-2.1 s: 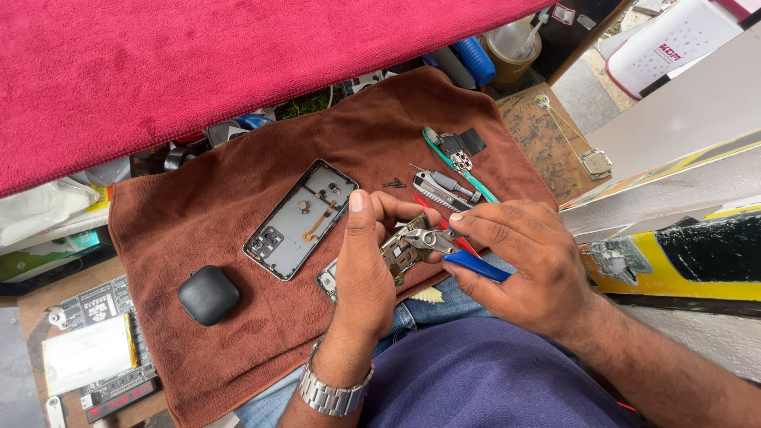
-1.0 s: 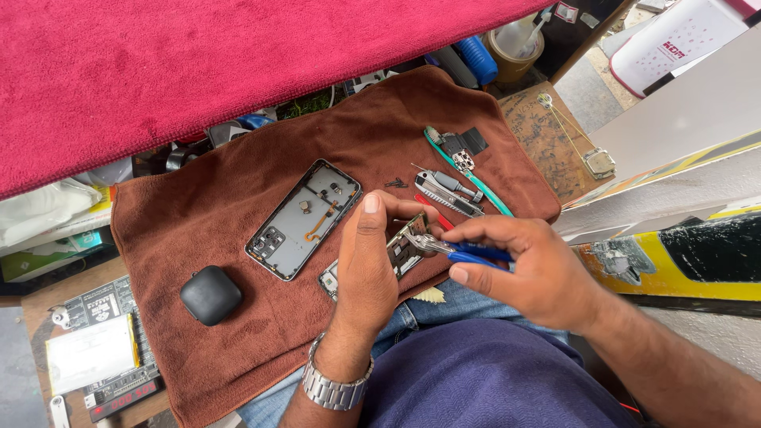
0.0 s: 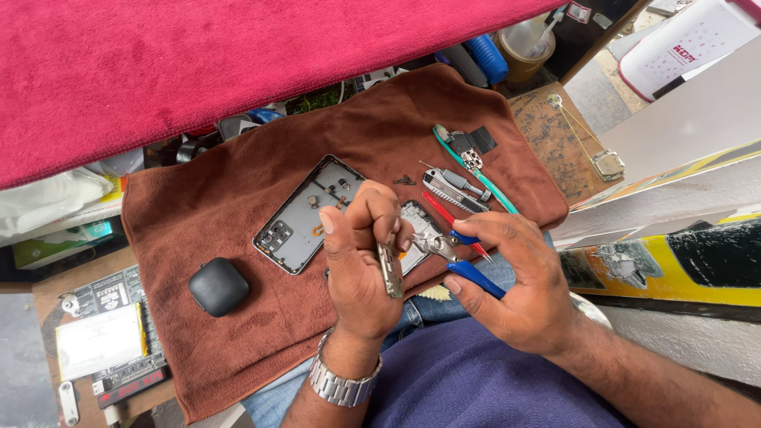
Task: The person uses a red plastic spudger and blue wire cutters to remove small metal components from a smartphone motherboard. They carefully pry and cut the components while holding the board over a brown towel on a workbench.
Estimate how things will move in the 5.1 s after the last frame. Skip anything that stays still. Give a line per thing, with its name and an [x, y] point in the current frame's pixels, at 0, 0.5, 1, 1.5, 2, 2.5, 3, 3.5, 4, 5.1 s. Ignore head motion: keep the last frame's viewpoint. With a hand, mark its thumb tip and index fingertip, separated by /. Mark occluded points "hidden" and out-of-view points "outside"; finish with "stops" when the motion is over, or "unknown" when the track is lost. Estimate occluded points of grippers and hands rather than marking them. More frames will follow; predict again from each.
smartphone motherboard: [389, 264] [386, 267] [351, 244] [336, 239] [328, 249] [328, 255] [333, 265] [367, 326] [423, 325] [393, 292]
blue-handled wire cutters: [457, 256] [442, 280] [514, 158] [526, 158] [524, 166] stops
red tweezer-like spudger: [452, 221] [452, 221] [452, 221] [452, 221] [444, 224] [432, 222] [424, 210] [424, 216] [424, 221] hidden
left hand: [316, 213]/[380, 238] [299, 215]/[374, 243] [300, 200]/[336, 220] [313, 216]/[320, 220] [303, 231]/[315, 225] [301, 230]/[315, 225] [305, 233]/[326, 237] [314, 366]/[391, 269] [421, 344]/[463, 278] [308, 310]/[423, 245]
right hand: [451, 284]/[461, 226] [437, 306]/[446, 242] [504, 179]/[531, 144] [514, 175]/[536, 146] [472, 252]/[486, 243] [468, 213]/[477, 202] [438, 215]/[446, 201] [431, 252]/[433, 222] [434, 227]/[435, 213] [450, 223]/[453, 214]

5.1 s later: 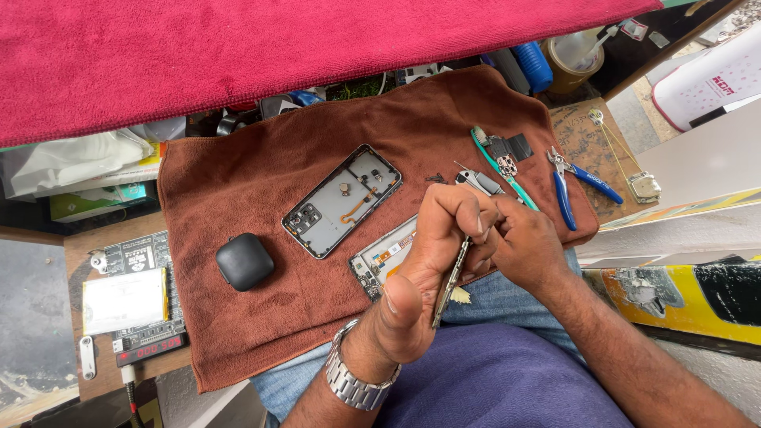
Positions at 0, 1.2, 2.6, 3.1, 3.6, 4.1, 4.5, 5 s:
smartphone motherboard: [451, 281] [458, 284] [463, 244] [513, 292] [499, 267] [498, 264] [503, 267] [506, 281]
silver utility knife: [474, 183] [474, 183] [623, 211] [690, 355] [684, 344] [677, 343] [679, 340] [680, 348]
left hand: [375, 285]/[477, 239] [413, 321]/[479, 243] [443, 243]/[445, 229] [501, 304]/[491, 280] [485, 266]/[478, 251] [487, 268]/[479, 252] [493, 274]/[485, 258] [492, 284]/[488, 274]
right hand: [482, 225]/[485, 217] [467, 228]/[473, 211] [553, 213]/[561, 198] [594, 348]/[645, 328] [566, 339]/[611, 313] [561, 328]/[597, 310] [557, 326]/[589, 306] [552, 336]/[584, 317]

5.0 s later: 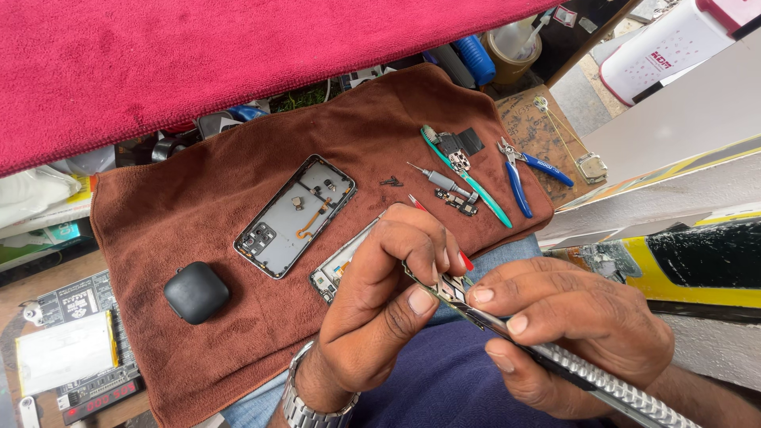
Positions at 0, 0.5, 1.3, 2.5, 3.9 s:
smartphone motherboard: [445, 292] [444, 287] [451, 292] [399, 304] [392, 240]
blue-handled wire cutters: [522, 168] [522, 168] [522, 168] [522, 168] [545, 152]
silver utility knife: [577, 367] [571, 369] [568, 390] [453, 218] [446, 228]
left hand: [430, 297]/[428, 286] [431, 294]/[429, 283] [440, 297]/[436, 288] [346, 300]/[380, 270] [398, 291]/[407, 155]
right hand: [497, 341]/[522, 319] [488, 334]/[518, 318] [478, 330]/[516, 334] [463, 192]/[440, 178] [534, 188]/[534, 145]

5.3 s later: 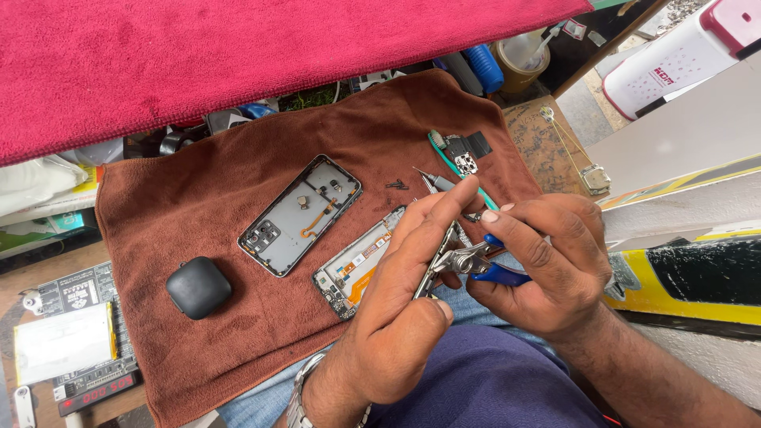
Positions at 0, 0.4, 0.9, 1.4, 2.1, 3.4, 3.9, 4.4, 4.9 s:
smartphone motherboard: [438, 258] [439, 259] [444, 246] [450, 256] [445, 243] [447, 249] [425, 222] [431, 223] [426, 218]
blue-handled wire cutters: [482, 258] [484, 266] [502, 252] [514, 262] [509, 254] [503, 270] [490, 259] [491, 238] [481, 238]
left hand: [435, 315]/[460, 194] [437, 315]/[460, 185] [456, 267]/[467, 199] [460, 270]/[478, 212] [452, 267]/[466, 195] [452, 266]/[479, 207] [423, 239]/[448, 181] [439, 245]/[446, 172] [439, 243]/[425, 163]
right hand: [453, 271]/[489, 216] [456, 274]/[483, 225] [484, 263]/[493, 221] [504, 294]/[488, 256] [483, 260]/[500, 211] [518, 275]/[485, 298] [478, 287]/[467, 241] [465, 257]/[477, 203] [462, 263]/[466, 208]

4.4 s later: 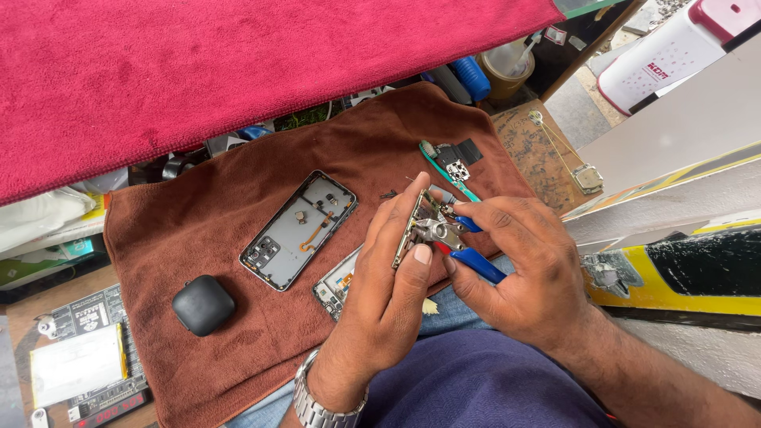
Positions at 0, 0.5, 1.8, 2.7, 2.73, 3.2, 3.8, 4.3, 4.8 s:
left hand: [421, 249]/[424, 179] [424, 247]/[405, 172] [413, 242]/[417, 176] [414, 246]/[422, 177] [412, 245]/[419, 178] [424, 242]/[410, 174] [394, 238]/[430, 190] [432, 256]/[400, 171] [426, 262]/[400, 175]
right hand: [450, 260]/[458, 207] [449, 265]/[450, 212] [450, 272]/[427, 251] [447, 264]/[458, 211] [447, 263]/[458, 211] [437, 254]/[456, 211] [462, 268]/[438, 269] [439, 264]/[448, 211] [445, 275]/[446, 222]

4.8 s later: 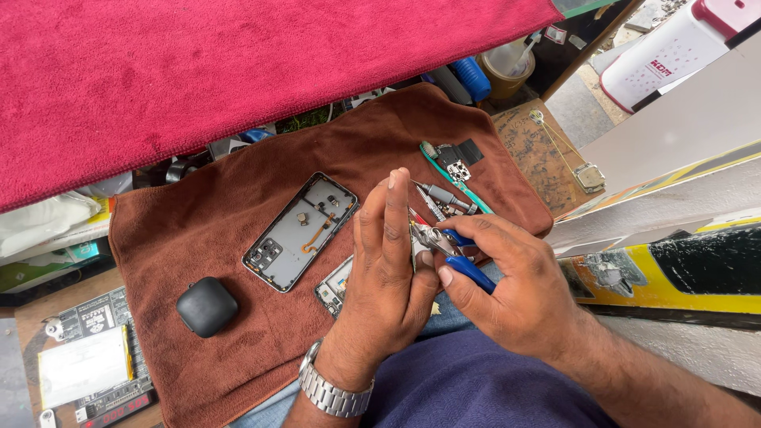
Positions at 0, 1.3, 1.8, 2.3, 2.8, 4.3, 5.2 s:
smartphone motherboard: [415, 240] [424, 228] [424, 238] [413, 251] [405, 249] [393, 270] [394, 268]
blue-handled wire cutters: [453, 250] [460, 250] [466, 248] [450, 266] [443, 272] [437, 276] [435, 276]
left hand: [424, 263]/[397, 177] [405, 237]/[431, 193] [408, 238]/[437, 196] [388, 216]/[437, 223] [368, 220]/[414, 215] [372, 232]/[398, 243] [374, 230]/[397, 239]
right hand: [443, 275]/[444, 223] [455, 276]/[455, 236] [463, 269]/[443, 251] [451, 291]/[448, 238] [435, 293]/[439, 244] [438, 297]/[433, 242] [437, 297]/[431, 245]

